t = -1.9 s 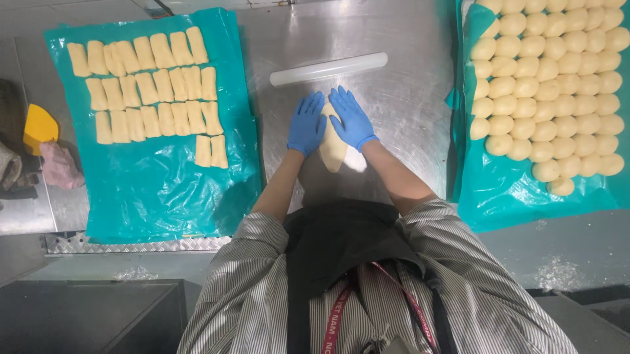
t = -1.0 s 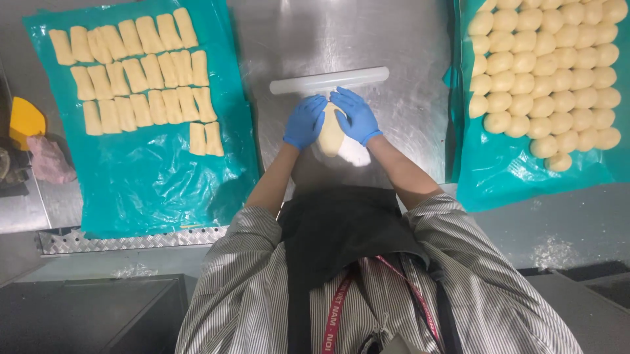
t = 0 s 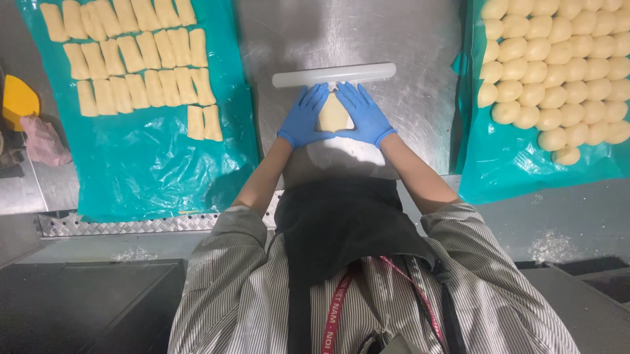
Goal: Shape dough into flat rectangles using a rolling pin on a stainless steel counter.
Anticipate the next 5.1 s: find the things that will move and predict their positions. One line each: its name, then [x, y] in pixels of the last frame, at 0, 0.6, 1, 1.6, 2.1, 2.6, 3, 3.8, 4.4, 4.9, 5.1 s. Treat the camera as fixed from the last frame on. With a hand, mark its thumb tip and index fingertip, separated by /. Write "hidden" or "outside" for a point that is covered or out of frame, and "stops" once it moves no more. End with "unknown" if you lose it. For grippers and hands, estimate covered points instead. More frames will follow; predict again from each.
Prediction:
white rolling pin: [334, 75] [334, 75] [334, 75] [334, 75] [334, 75] [334, 75] [334, 75] [334, 75] [291, 190] [284, 185] [284, 179]
pale yellow dough piece: [334, 114] [333, 108] [332, 105] [334, 111] [333, 110] [330, 109] [329, 118] [312, 102] [175, 111] [175, 125] [178, 129]
left hand: [334, 133]/[327, 91] [330, 121]/[318, 83] [326, 114]/[315, 82] [329, 122]/[329, 100] [320, 111]/[321, 91] [320, 113]/[321, 105] [323, 121]/[324, 113] [309, 111]/[310, 105] [177, 111]/[171, 105] [174, 119]/[168, 117] [163, 126]/[137, 120]
right hand: [335, 133]/[337, 91] [336, 124]/[341, 82] [336, 119]/[339, 82] [337, 118]/[334, 96] [339, 114]/[337, 96] [341, 108]/[332, 94] [329, 122]/[324, 110] [314, 117]/[315, 98] [323, 175]/[314, 151] stops

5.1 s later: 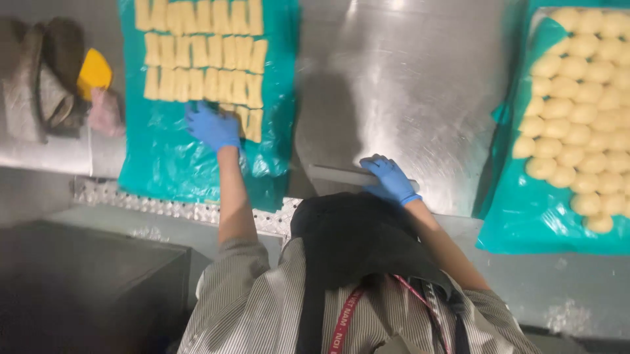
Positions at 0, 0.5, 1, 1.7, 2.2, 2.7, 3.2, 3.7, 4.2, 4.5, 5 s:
white rolling pin: [364, 178] [434, 139] [479, 115] [504, 112] [459, 101] [459, 101] [459, 101] [456, 112] [475, 89] [491, 46] [485, 67]
pale yellow dough piece: [586, 204] [586, 204] [576, 188] [565, 180] [399, 140] [397, 144] [393, 146] [395, 143] [397, 144] [398, 140] [401, 132]
left hand: [229, 112]/[209, 101] [379, 150]/[383, 144] [388, 133]/[392, 118] [387, 118]/[391, 101] [381, 140]/[387, 127] [382, 148]/[390, 133] [381, 146]/[384, 132] [371, 132]/[378, 115] [379, 145]/[378, 121] [385, 100]/[380, 74] [390, 107]/[380, 72]
right hand: [365, 186]/[360, 163] [560, 179]/[580, 183] [584, 183]/[568, 192] [525, 173]/[553, 171] [404, 149]/[409, 130] [396, 153]/[402, 132] [395, 154]/[393, 137] [414, 132]/[410, 110] [415, 146]/[428, 120] [415, 122]/[420, 94] [417, 117]/[418, 100]

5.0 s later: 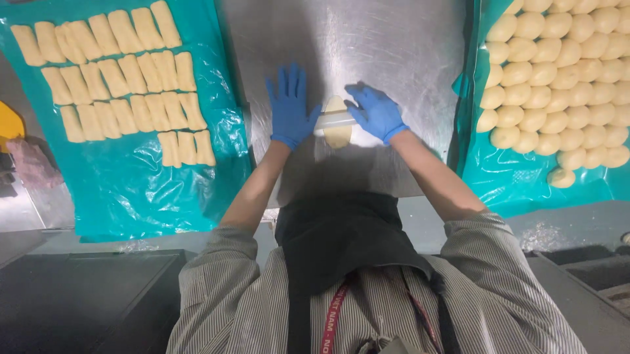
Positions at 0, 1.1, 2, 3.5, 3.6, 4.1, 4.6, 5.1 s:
white rolling pin: [335, 120] [341, 176] [362, 144] stops
pale yellow dough piece: [337, 123] [334, 133] [336, 141] [341, 134] [342, 133] [348, 132] stops
left hand: [319, 98]/[297, 63] [309, 170]/[314, 152] [328, 115]/[325, 90] [339, 141]/[334, 110] [342, 154]/[337, 116] [347, 150]/[337, 114] [345, 148]/[335, 106] [343, 140]/[328, 104]
right hand: [349, 103]/[345, 85] [358, 162]/[355, 146] [334, 114]/[332, 90] [348, 134]/[351, 105] [346, 143]/[351, 107] [349, 152]/[352, 115] [352, 150]/[353, 108] [350, 145]/[352, 105]

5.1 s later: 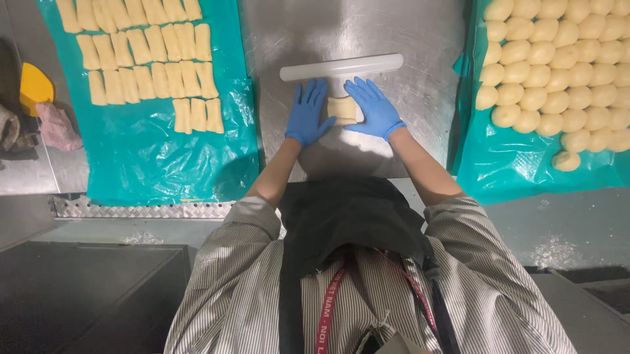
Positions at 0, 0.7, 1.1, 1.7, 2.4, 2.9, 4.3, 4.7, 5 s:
white rolling pin: [342, 67] [342, 67] [342, 67] [342, 67] [342, 67] [311, 118] [314, 157] [319, 142] [330, 132]
pale yellow dough piece: [342, 110] [343, 121] [342, 119] [338, 110] [333, 125] [285, 108] [163, 107] [154, 110] [163, 120]
left hand: [338, 120]/[325, 84] [339, 132]/[336, 107] [336, 128]/[334, 106] [332, 115]/[331, 105] [319, 112]/[323, 110] [278, 118]/[283, 107] [159, 103]/[148, 104] [157, 120]/[137, 107] [208, 105]/[189, 95]
right hand: [345, 124]/[347, 84] [345, 130]/[341, 107] [348, 125]/[343, 109] [335, 117]/[336, 104] [337, 127]/[334, 123] [310, 123]/[305, 102] [315, 161]/[305, 145] [333, 150]/[321, 131] [345, 137]/[335, 123]

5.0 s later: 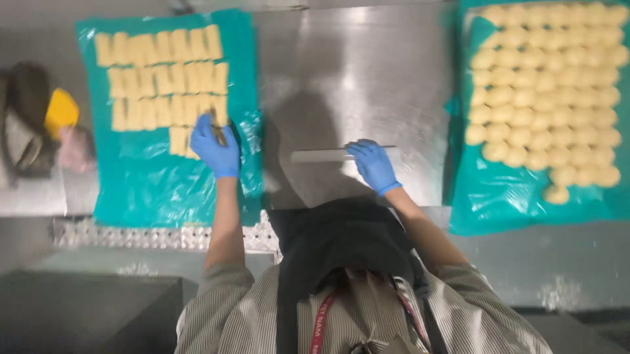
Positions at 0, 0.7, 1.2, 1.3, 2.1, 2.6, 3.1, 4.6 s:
white rolling pin: [345, 154] [355, 139] [346, 118] stops
pale yellow dough piece: [495, 151] [506, 137] [353, 137] [345, 135] [344, 135] [344, 138] [343, 137] [342, 122]
left hand: [231, 128]/[214, 118] [342, 148]/[338, 136] [326, 117]/[324, 108] [328, 129]/[327, 122] [335, 139]/[334, 131] [340, 146]/[337, 131] [318, 135]/[323, 119] [325, 104]/[311, 78]
right hand: [356, 159]/[347, 147] [501, 131]/[504, 144] [371, 164]/[362, 157] [359, 169]/[351, 157] [351, 142]/[355, 129] [349, 146]/[347, 127] [360, 128]/[358, 114] [354, 115]/[351, 104]

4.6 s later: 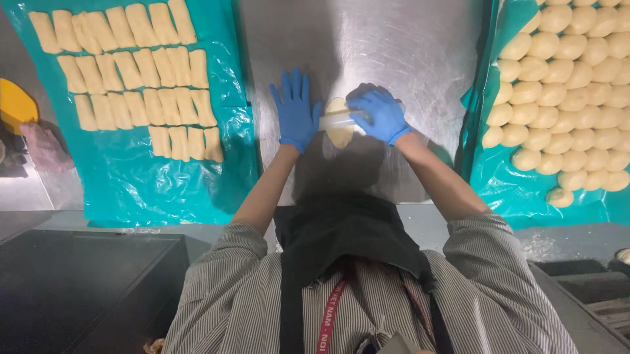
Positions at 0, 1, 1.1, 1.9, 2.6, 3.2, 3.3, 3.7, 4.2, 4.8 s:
white rolling pin: [341, 119] [349, 181] [346, 188] [349, 143] [353, 193] [350, 188] [349, 164] [349, 152] [337, 157] [337, 157]
pale yellow dough piece: [339, 123] [342, 139] [344, 138] [345, 148] [340, 138] [341, 143] [343, 138] [344, 155] [341, 154] [339, 146]
left hand: [319, 102]/[303, 72] [327, 185]/[318, 163] [322, 189]/[321, 173] [321, 111]/[308, 84] [322, 166]/[310, 139] [324, 139]/[317, 114] [319, 109]/[311, 82] [323, 130]/[328, 121] [333, 127]/[330, 106] [332, 131]/[329, 108]
right hand: [352, 118]/[349, 105] [358, 181]/[362, 159] [359, 187]/[360, 170] [353, 139]/[346, 119] [359, 166]/[371, 138] [352, 122]/[360, 93] [350, 90]/[359, 59] [356, 119]/[352, 117] [342, 126]/[337, 101] [341, 127]/[337, 108]

